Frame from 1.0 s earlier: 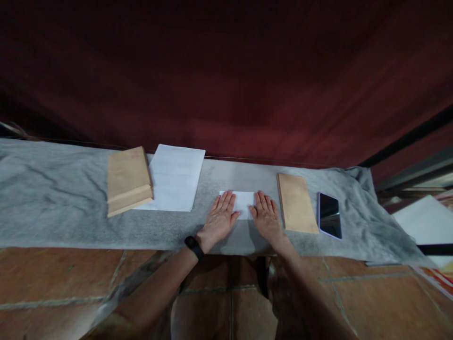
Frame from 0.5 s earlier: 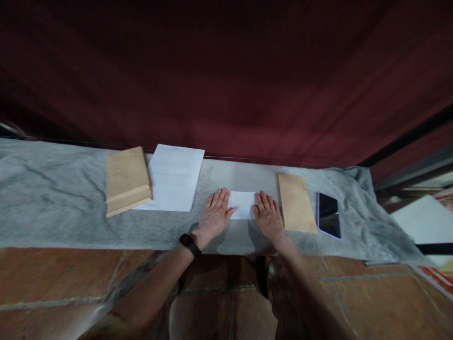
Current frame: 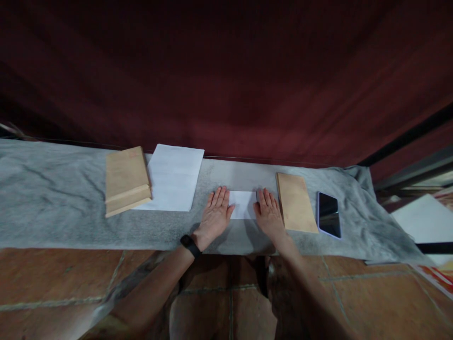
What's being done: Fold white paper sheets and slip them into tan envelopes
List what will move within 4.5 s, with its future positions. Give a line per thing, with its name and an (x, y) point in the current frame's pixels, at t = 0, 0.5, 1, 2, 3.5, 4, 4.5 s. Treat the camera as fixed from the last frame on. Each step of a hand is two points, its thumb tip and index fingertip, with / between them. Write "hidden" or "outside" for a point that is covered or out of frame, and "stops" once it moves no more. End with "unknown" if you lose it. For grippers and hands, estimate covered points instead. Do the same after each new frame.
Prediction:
left hand: (232, 207)/(228, 192) (238, 210)/(237, 197) (234, 208)/(230, 194) (226, 204)/(221, 190) (235, 209)/(233, 195) (231, 207)/(227, 193) unknown
right hand: (257, 206)/(260, 192) (243, 208)/(244, 196) (247, 208)/(250, 195) (257, 207)/(259, 193) (244, 208)/(246, 196) (249, 208)/(253, 194) (253, 207)/(257, 195)

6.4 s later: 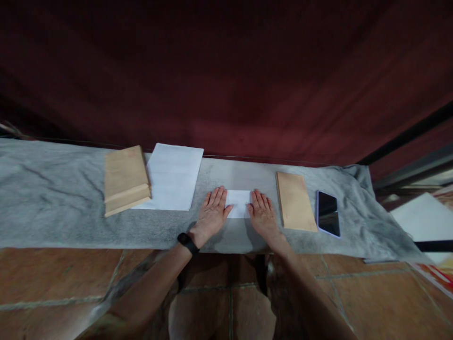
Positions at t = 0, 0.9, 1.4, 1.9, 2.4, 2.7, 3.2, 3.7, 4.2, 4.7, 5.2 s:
left hand: (230, 207)/(227, 191) (235, 208)/(232, 193) (230, 206)/(226, 192) (230, 205)/(226, 191) (234, 208)/(231, 195) (233, 207)/(230, 193) (236, 210)/(235, 196) (233, 208)/(229, 193) (230, 204)/(225, 191) (237, 208)/(236, 196) (235, 209)/(235, 195)
right hand: (250, 206)/(252, 193) (245, 206)/(248, 193) (250, 206)/(253, 193) (252, 205)/(256, 192) (248, 207)/(250, 194) (249, 206)/(251, 194) (244, 209)/(245, 196) (246, 208)/(247, 195) (247, 207)/(248, 195) (245, 204)/(247, 192) (241, 206)/(242, 194)

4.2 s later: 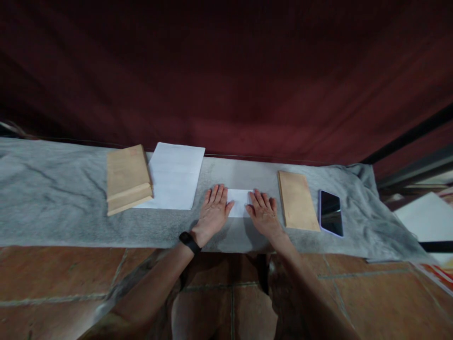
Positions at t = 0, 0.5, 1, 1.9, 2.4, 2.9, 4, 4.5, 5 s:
left hand: (232, 203)/(227, 190) (239, 208)/(238, 195) (237, 208)/(237, 195) (238, 208)/(234, 193) (241, 209)/(239, 195) (239, 209)/(238, 195) (237, 208)/(235, 193) (235, 207)/(231, 192) (236, 205)/(231, 191)

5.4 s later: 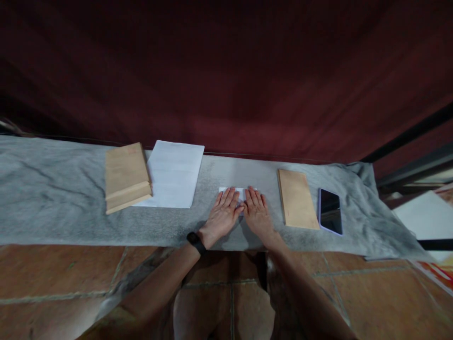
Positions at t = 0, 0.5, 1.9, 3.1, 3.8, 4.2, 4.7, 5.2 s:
left hand: (241, 208)/(239, 194) (239, 207)/(238, 194) (235, 206)/(234, 192) (233, 205)/(230, 190) (234, 204)/(232, 190) (235, 205)/(232, 191) (233, 204)/(229, 190) (231, 204)/(226, 189)

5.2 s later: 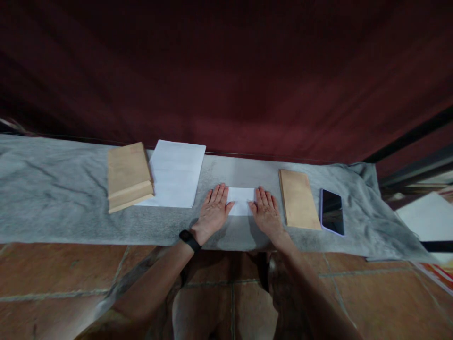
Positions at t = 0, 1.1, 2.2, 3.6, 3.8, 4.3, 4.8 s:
left hand: (232, 204)/(227, 189) (240, 207)/(239, 192) (234, 206)/(230, 190) (232, 202)/(227, 188) (235, 202)/(231, 188) (241, 210)/(245, 195) (242, 213)/(244, 198)
right hand: (251, 204)/(257, 190) (245, 204)/(248, 190) (249, 205)/(253, 191) (252, 205)/(257, 191) (255, 202)/(261, 190) (241, 204)/(240, 192) (243, 204)/(245, 191)

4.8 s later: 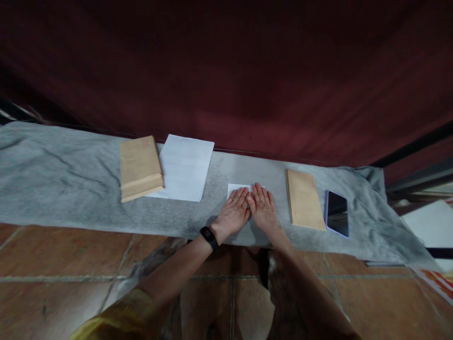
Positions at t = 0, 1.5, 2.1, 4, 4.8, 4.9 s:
left hand: (249, 209)/(250, 195) (242, 202)/(237, 186) (246, 208)/(245, 192) (228, 193)/(230, 177) (242, 204)/(245, 189) (241, 203)/(245, 190)
right hand: (250, 201)/(252, 188) (260, 200)/(265, 187) (251, 201)/(255, 187) (262, 200)/(259, 202) (243, 202)/(243, 190) (243, 202)/(244, 189)

